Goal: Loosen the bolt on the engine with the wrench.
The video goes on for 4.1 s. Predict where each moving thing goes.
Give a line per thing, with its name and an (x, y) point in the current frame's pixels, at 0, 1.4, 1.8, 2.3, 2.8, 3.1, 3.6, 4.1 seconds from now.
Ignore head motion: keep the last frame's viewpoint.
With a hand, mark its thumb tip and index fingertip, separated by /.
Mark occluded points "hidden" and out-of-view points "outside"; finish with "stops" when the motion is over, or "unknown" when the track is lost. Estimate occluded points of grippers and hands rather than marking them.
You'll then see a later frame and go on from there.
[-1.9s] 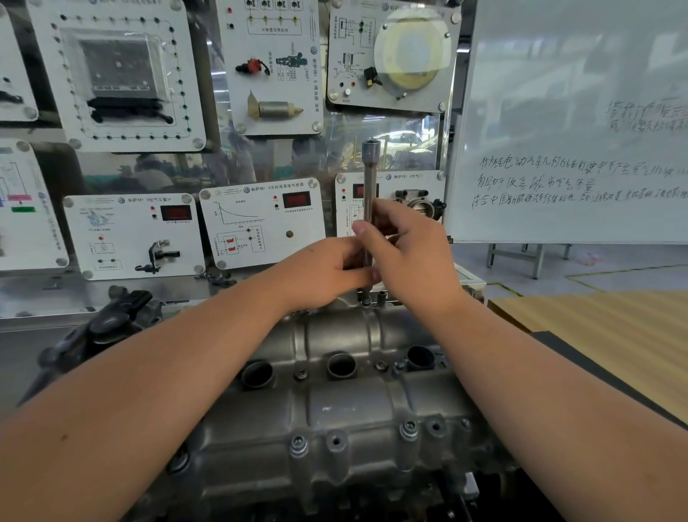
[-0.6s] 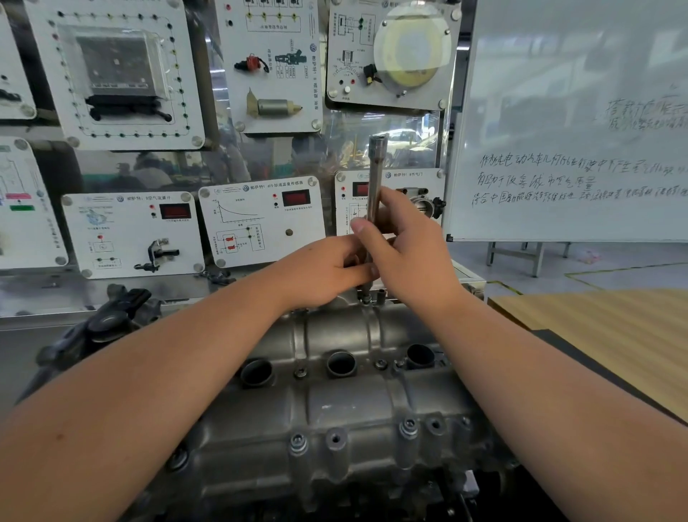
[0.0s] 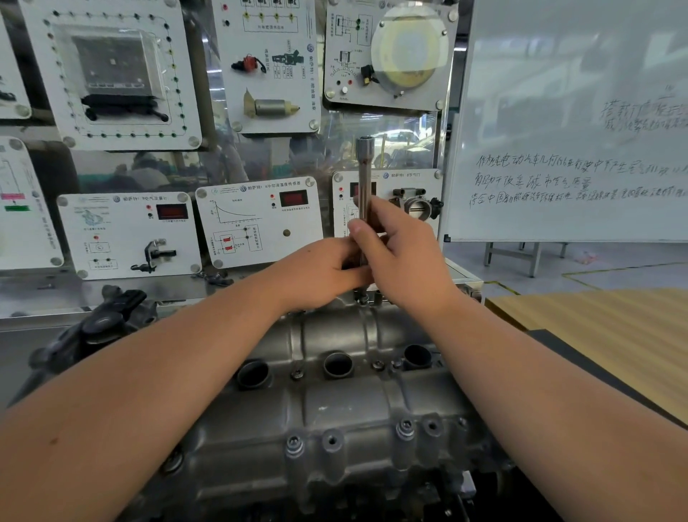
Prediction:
right hand: (357, 221)/(353, 227) (360, 219)/(356, 221) (359, 217)/(355, 202) (364, 216)/(358, 209) (365, 217)/(359, 202) (355, 220)/(353, 208) (354, 223)/(355, 207) (359, 219)/(357, 204)

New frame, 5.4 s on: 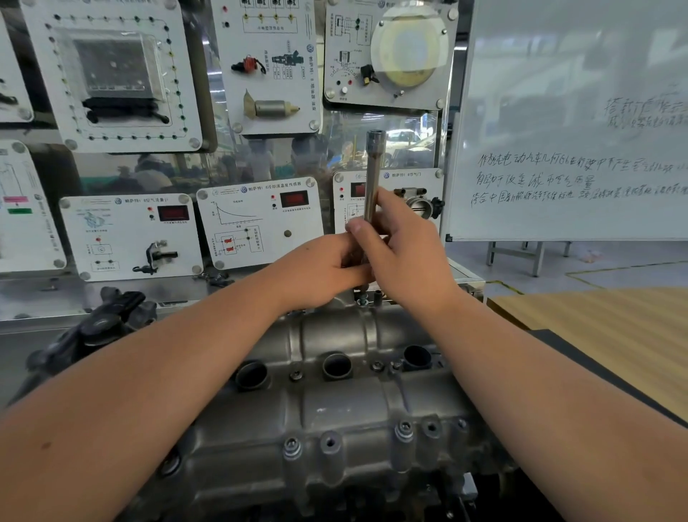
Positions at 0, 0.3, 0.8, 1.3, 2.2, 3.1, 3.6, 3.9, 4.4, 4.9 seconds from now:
right hand: (356, 219)/(354, 196) (360, 218)/(356, 190) (360, 218)/(361, 178) (352, 218)/(361, 183) (363, 214)/(366, 178) (363, 214)/(360, 191) (361, 213)/(357, 186) (358, 214)/(351, 205) (362, 213)/(352, 187) (363, 214)/(352, 212)

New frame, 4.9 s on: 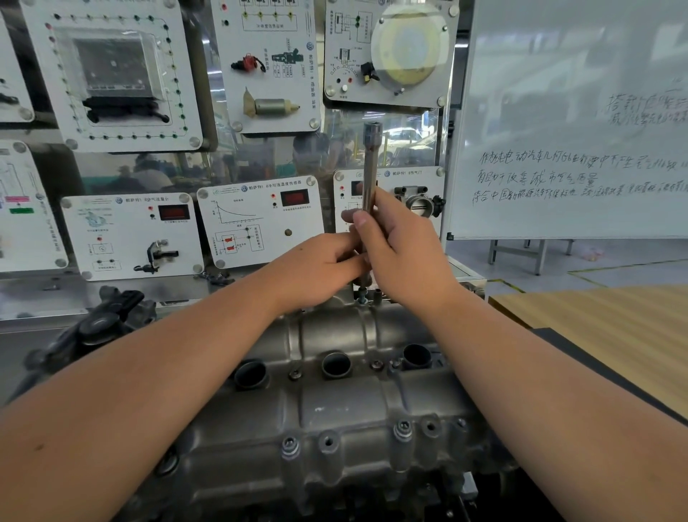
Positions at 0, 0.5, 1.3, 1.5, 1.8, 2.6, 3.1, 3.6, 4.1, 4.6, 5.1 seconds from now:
left hand: (376, 251)/(383, 264) (373, 253)/(376, 263) (378, 260)/(381, 255) (371, 255)/(377, 260) (378, 261)/(381, 257) (375, 258)/(384, 253) (377, 260)/(388, 250) (376, 261)/(381, 260) (380, 259)/(388, 258) (380, 253)/(389, 251) (380, 253)/(384, 257)
right hand: (362, 212)/(351, 210) (365, 210)/(358, 206) (356, 212)/(357, 208) (363, 208)/(353, 195) (355, 213)/(348, 202) (351, 215)/(355, 174) (352, 215)/(350, 190) (352, 216)/(347, 190) (358, 209)/(359, 202) (359, 208)/(361, 181) (353, 214)/(353, 183)

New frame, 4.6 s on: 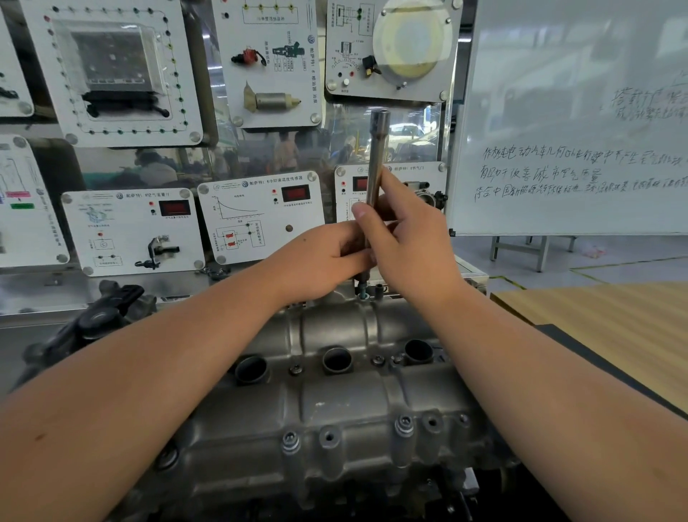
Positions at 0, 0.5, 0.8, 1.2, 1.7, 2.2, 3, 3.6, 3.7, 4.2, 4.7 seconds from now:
left hand: (382, 248)/(391, 246) (382, 248)/(386, 252) (381, 247)/(391, 248) (380, 248)/(390, 249) (376, 247)/(381, 253) (376, 248)/(381, 257) (378, 256)/(385, 255) (380, 251)/(388, 249) (376, 246)/(384, 251) (375, 243)/(381, 250) (371, 243)/(374, 250)
right hand: (360, 202)/(363, 174) (355, 208)/(355, 177) (363, 207)/(354, 192) (363, 205)/(356, 197) (367, 202)/(356, 197) (364, 205)/(357, 189) (352, 208)/(357, 163) (356, 208)/(349, 194) (362, 206)/(353, 204) (365, 202)/(358, 197) (368, 202)/(361, 195)

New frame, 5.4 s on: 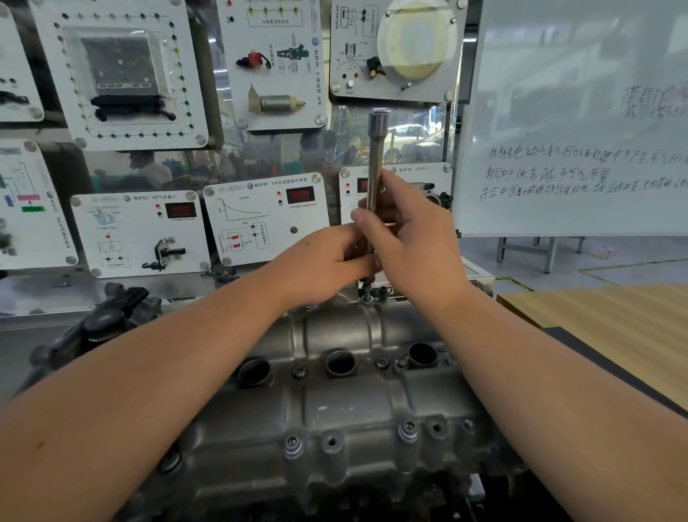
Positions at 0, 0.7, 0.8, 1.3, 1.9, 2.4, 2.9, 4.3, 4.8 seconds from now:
left hand: (383, 256)/(383, 251) (378, 252)/(370, 268) (381, 254)/(374, 265) (382, 252)/(380, 262) (383, 253)/(383, 261) (383, 252)/(383, 269) (380, 252)/(380, 262) (381, 251)/(379, 257) (379, 250)/(379, 255)
right hand: (361, 208)/(361, 182) (371, 205)/(366, 186) (367, 206)/(380, 154) (364, 205)/(375, 158) (365, 207)/(362, 190) (367, 207)/(364, 190) (366, 201)/(358, 184) (369, 200)/(362, 193) (369, 202)/(362, 187)

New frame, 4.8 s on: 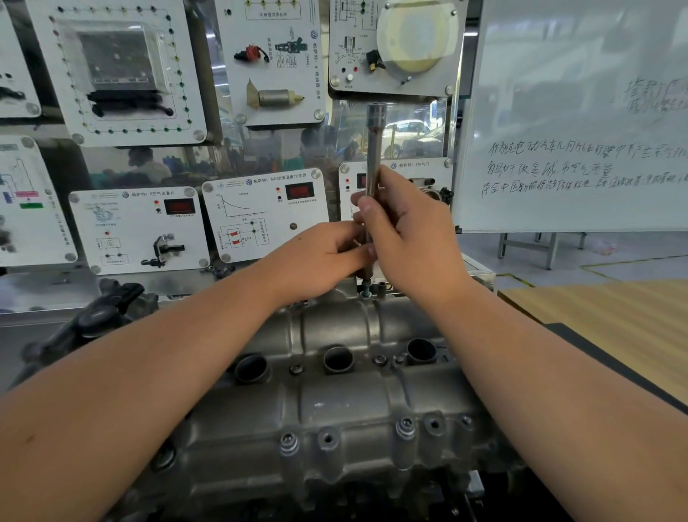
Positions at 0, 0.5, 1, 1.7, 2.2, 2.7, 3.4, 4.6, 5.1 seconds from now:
right hand: (367, 196)/(360, 181) (366, 195)/(358, 192) (365, 197)/(354, 186) (363, 196)/(379, 148) (359, 197)/(377, 153) (360, 199)/(369, 158) (364, 198)/(359, 194) (365, 197)/(372, 150) (367, 196)/(372, 156)

